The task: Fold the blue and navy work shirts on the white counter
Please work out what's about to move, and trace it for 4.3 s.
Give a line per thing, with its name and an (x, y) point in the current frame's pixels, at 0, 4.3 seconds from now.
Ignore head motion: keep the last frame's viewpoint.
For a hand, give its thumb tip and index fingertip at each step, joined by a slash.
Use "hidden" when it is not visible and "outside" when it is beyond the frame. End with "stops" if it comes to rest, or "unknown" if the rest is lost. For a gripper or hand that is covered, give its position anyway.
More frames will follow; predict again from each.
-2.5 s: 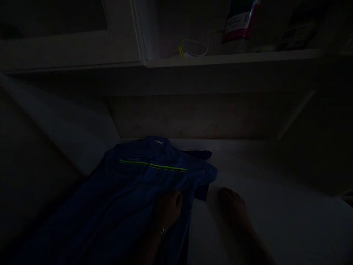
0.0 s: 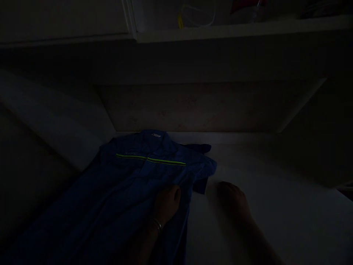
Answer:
blue short-sleeved work shirt: (127, 197) (204, 216)
left hand: (179, 191)/(181, 193) (166, 177)/(162, 168)
right hand: (222, 191)/(217, 187) (242, 218)/(232, 203)

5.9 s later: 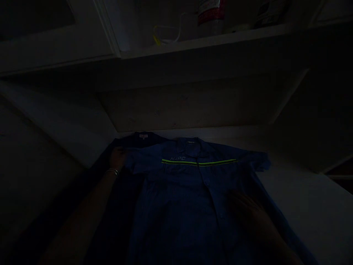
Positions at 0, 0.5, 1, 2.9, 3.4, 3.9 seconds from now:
blue short-sleeved work shirt: (199, 202) (199, 205) (206, 209) (202, 194) (198, 195) (199, 197)
left hand: (133, 152)/(130, 151) (139, 165)/(135, 165) (169, 150)/(167, 149) (183, 167)/(182, 162) stops
right hand: (232, 207)/(227, 195) (232, 205)/(226, 195) (233, 205)/(226, 195) (244, 154)/(243, 151) (227, 170)/(226, 165) (233, 180)/(225, 175)

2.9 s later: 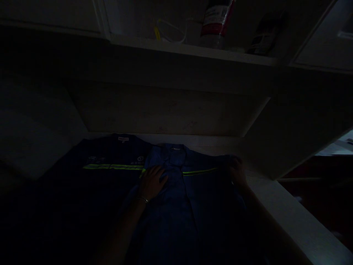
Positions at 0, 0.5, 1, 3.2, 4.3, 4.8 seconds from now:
blue short-sleeved work shirt: (185, 206) (181, 208) (183, 210) hidden (179, 182) (186, 186)
right hand: (224, 163)/(223, 161) (209, 179)/(208, 174) (215, 190)/(208, 184) unknown

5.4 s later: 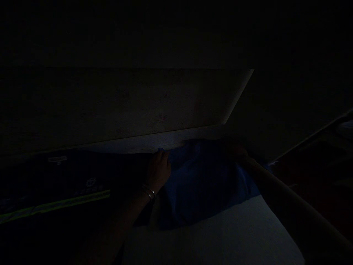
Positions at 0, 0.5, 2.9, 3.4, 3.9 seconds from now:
blue short-sleeved work shirt: (207, 183) (201, 173) (260, 242) stops
navy shirt with thin reflective stripes: (55, 213) (55, 213) hidden (149, 254) outside
left hand: (170, 160)/(171, 152) (170, 154)/(166, 147) outside (30, 254)/(37, 243) (9, 263)/(18, 244)
right hand: (222, 146)/(220, 140) (213, 148)/(212, 144) unknown

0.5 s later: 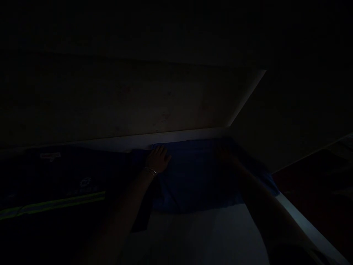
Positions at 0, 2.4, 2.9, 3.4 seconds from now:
blue short-sleeved work shirt: (201, 177) outside stops
navy shirt with thin reflective stripes: (52, 213) hidden (144, 262) outside
left hand: (170, 156)/(167, 148) outside (9, 264)/(19, 250) outside

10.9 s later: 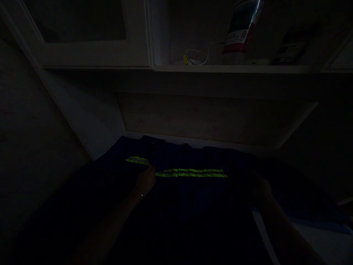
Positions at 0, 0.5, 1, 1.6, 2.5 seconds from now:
navy shirt with wide reflective stripes: (185, 206) (175, 204) (175, 203) (181, 200) (180, 204)

